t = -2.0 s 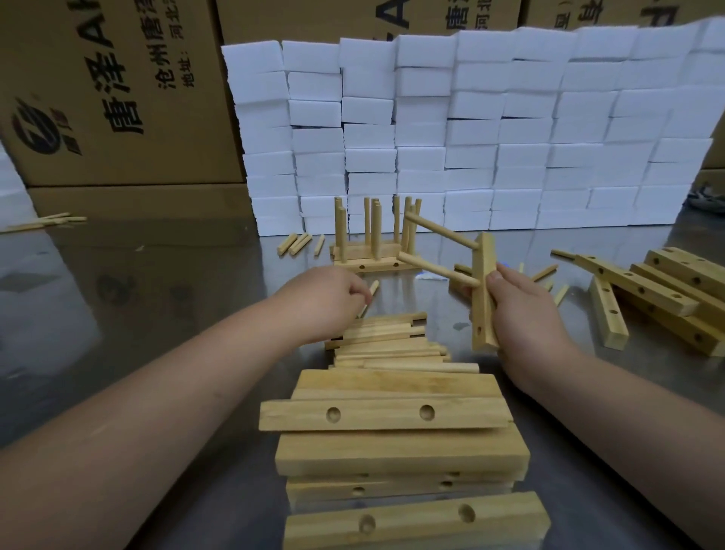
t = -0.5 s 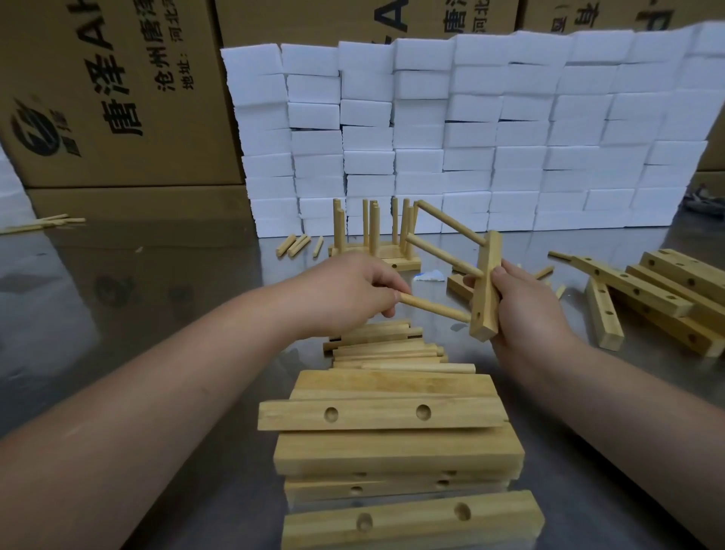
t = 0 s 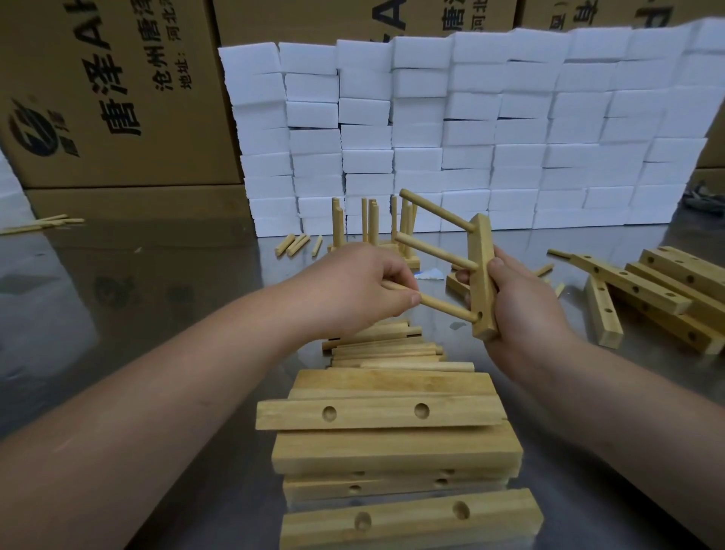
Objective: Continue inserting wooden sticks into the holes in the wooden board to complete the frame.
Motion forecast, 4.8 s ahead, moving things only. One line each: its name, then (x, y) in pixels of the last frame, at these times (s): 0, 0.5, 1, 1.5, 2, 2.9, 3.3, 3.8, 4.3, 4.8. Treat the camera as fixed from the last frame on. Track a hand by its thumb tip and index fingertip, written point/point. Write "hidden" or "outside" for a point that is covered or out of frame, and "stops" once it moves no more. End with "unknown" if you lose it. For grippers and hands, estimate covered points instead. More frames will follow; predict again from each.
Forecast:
wooden board with holes and pegs: (483, 277) (481, 270) (484, 267) (489, 253) (491, 247) (455, 302) (431, 276) (400, 239) (357, 279) (364, 280)
round wooden stick: (429, 301) (435, 302) (441, 299) (440, 297) (440, 303) (520, 254) (499, 213) (409, 179) (383, 233) (391, 238)
left hand: (426, 290)/(425, 299) (437, 289)/(443, 303) (443, 288)/(448, 299) (443, 289)/(430, 307) (448, 284)/(436, 324) (390, 270)/(402, 226) (374, 279)/(385, 271) (365, 272)/(374, 276) (328, 286)/(322, 287) (332, 285)/(327, 290)
right hand: (492, 261)/(478, 240) (488, 254)/(463, 234) (488, 251)/(462, 228) (492, 236)/(467, 210) (497, 231)/(480, 202) (440, 287)/(413, 296) (474, 246)/(421, 282) (446, 287)/(430, 288) (434, 303)/(416, 298) (438, 298)/(419, 296)

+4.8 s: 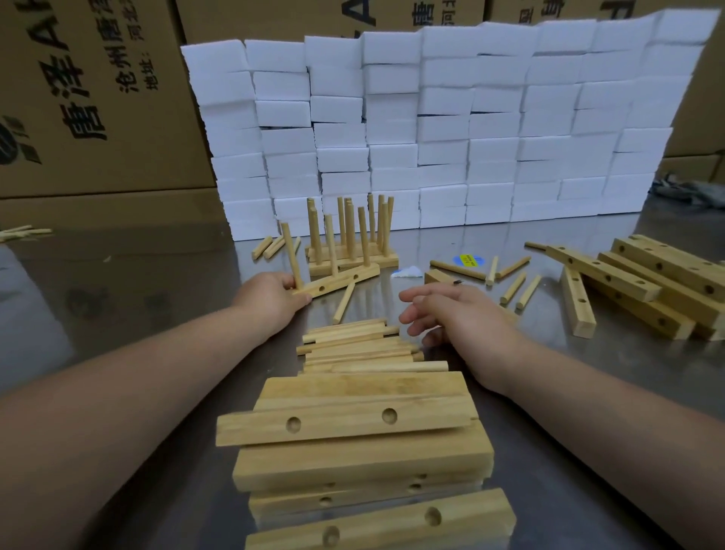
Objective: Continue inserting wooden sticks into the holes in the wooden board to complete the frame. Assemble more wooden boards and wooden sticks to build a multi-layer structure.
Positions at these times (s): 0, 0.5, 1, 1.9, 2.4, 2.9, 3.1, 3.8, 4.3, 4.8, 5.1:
wooden board with holes and pegs: (338, 281) (353, 271) (353, 269) stops
wooden board with holes: (346, 421) (346, 421) (346, 421) (346, 421) (346, 421) (346, 421) (346, 421) (346, 419) (376, 315) (305, 290) (317, 305)
round wooden stick: (364, 237) (387, 230) stops
round wooden stick: (344, 302) (344, 302) (344, 302) (344, 302) (350, 281) (394, 289) (397, 302) (399, 291) (397, 289) (394, 287) (390, 283)
left hand: (309, 287)/(304, 293) (322, 275)/(307, 270) (320, 267)/(307, 261) (319, 266)/(315, 284) (345, 287)/(335, 301) (379, 285)/(378, 297) (380, 292)/(379, 302) (414, 460)/(412, 390) (416, 281)/(403, 293) (329, 258)/(335, 279) (323, 277)/(342, 292)
right hand: (413, 296)/(394, 295) (411, 295)/(394, 296) (410, 292)/(393, 294) (408, 291)/(397, 296) (407, 291)/(396, 297) (409, 284)/(400, 305) (415, 284)/(414, 303) (430, 287)/(416, 288) (431, 288)/(417, 292) (427, 284)/(415, 288) (421, 286)/(415, 290)

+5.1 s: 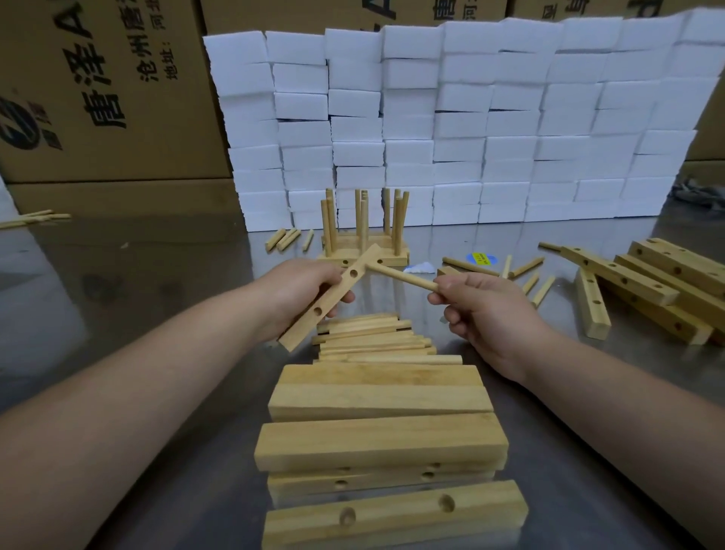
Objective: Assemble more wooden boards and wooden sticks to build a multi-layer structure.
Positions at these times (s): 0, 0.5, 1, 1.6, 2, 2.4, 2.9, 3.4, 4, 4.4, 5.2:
wooden board with holes: (331, 297) (338, 284) (334, 293) (336, 293) (337, 293) (335, 293) (339, 299) (339, 296) (344, 286) (310, 282) (312, 300)
round wooden stick: (406, 277) (405, 277) (408, 274) (415, 267) (412, 272) (408, 273) (416, 272) (416, 273) (418, 264) (374, 236) (378, 258)
left hand: (338, 269)/(357, 285) (350, 250)/(361, 268) (345, 264)/(361, 254) (355, 270)/(364, 245) (353, 269)/(369, 244) (352, 268)/(374, 245) (360, 267)/(383, 251) (362, 270)/(387, 249) (368, 256)/(392, 235) (317, 250)/(332, 249) (322, 266)/(335, 269)
right hand: (435, 281)/(430, 285) (436, 283)/(429, 285) (440, 278)/(431, 285) (447, 272)/(438, 277) (435, 280)/(421, 272) (430, 283)/(415, 268) (430, 278)/(411, 259) (431, 273)/(411, 260) (435, 264)/(412, 269) (436, 285)/(416, 296) (423, 324)/(390, 334)

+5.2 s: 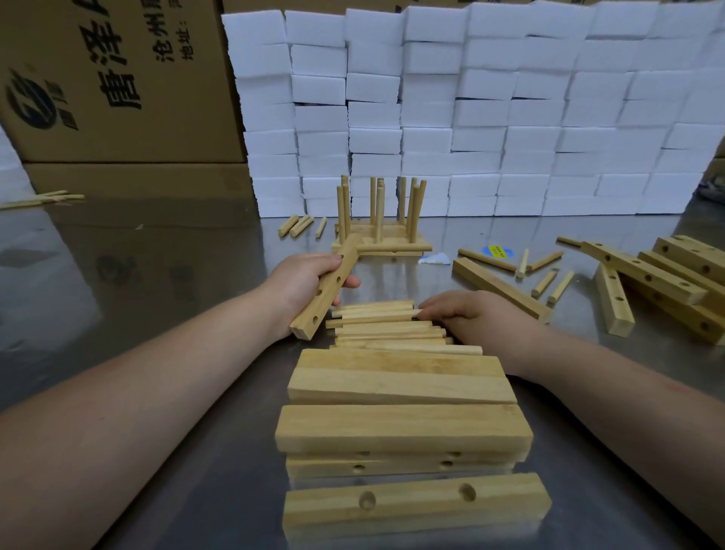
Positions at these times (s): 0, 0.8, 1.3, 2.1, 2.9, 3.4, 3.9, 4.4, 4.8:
wooden board with holes: (326, 287) (328, 288) (332, 286) (361, 268) (369, 263) (381, 262) (382, 257) (337, 258) (355, 276)
round wooden stick: (394, 247) (397, 252) (402, 249) (435, 220) (451, 221) (470, 228) (467, 220) (391, 213) (406, 214)
round wooden stick: hidden (402, 313) (419, 281) (412, 267) (419, 265) (429, 269) (431, 262) (386, 246) (400, 241)
left hand: (338, 253)/(351, 256) (341, 255)/(354, 255) (345, 253)/(356, 244) (368, 244)/(384, 245) (379, 231)/(400, 226) (388, 230)/(418, 227) (386, 220)/(404, 206) (331, 232)/(348, 241) (352, 253)/(374, 268)
right hand: (438, 315)/(406, 323) (435, 314)/(417, 300) (454, 279)/(430, 277) (447, 267)/(432, 274) (433, 269)/(412, 265) (427, 269)/(408, 254) (439, 245)/(433, 260) (423, 287)/(387, 302) (422, 291)/(395, 317)

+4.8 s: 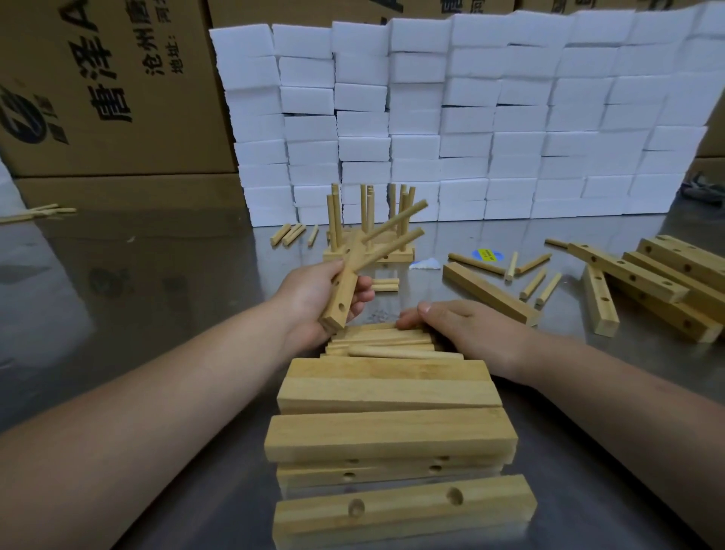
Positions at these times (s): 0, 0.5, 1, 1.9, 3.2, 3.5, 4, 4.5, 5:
wooden board with holes: (346, 284) (342, 281) (341, 282) (341, 275) (367, 250) (366, 249) (368, 247) (372, 238) (372, 204)
round wooden stick: (394, 221) (388, 224) (391, 228) (398, 230) (433, 196) (435, 198) (436, 194) (446, 195) (449, 160)
round wooden stick: (389, 248) (383, 251) (386, 255) (390, 259) (421, 231) (421, 233) (424, 228) (430, 234) (433, 207)
round wooden stick: (368, 327) (381, 326) (391, 326) (381, 300) (401, 285) (401, 282) (403, 282) (404, 284) (400, 262)
left hand: (342, 261)/(364, 275) (336, 261)/(358, 272) (337, 262)/(359, 273) (342, 266)/(362, 270) (367, 242)/(385, 246) (370, 243)/(386, 245) (368, 238)/(382, 239) (372, 232)/(394, 239) (371, 202)/(399, 206)
right hand: (411, 297)/(385, 323) (415, 304)/(399, 325) (428, 320)/(408, 319) (417, 287)/(412, 296) (404, 293)/(376, 262) (409, 286)/(388, 280) (408, 290)/(388, 274) (401, 291)/(377, 264) (399, 265)/(380, 262)

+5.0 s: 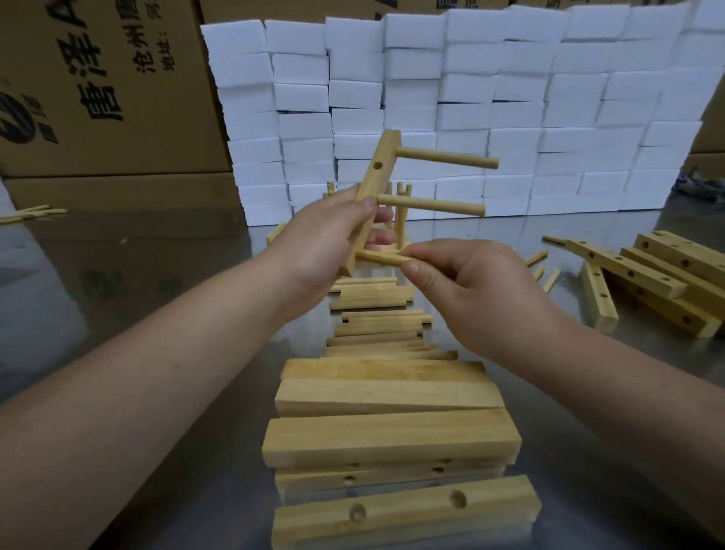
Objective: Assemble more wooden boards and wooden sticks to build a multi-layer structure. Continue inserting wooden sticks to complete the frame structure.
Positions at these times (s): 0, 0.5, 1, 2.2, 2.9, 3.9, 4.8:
wooden board with holes: (369, 202) (406, 223) (361, 255) (369, 257) (370, 254) stops
round wooden stick: (447, 156) (491, 230) (409, 222) (400, 222) (399, 218) (405, 216) (405, 216)
round wooden stick: (432, 204) (455, 240) (370, 225) (368, 222) (369, 219) (375, 220) (375, 220)
round wooden stick: (400, 261) (417, 256) (327, 228) (331, 223) (333, 221) stops
left hand: (369, 200)/(397, 204) (383, 231)/(391, 233) (312, 242)/(308, 256) (338, 255)/(322, 259) (340, 253)/(320, 265) (344, 286)/(354, 292) (339, 295)/(356, 288)
right hand: (398, 263)/(378, 260) (418, 259)/(402, 247) (452, 257)/(427, 290) (429, 279)/(422, 311) (425, 288)/(425, 317) (427, 290)/(425, 318) (476, 285)/(469, 270)

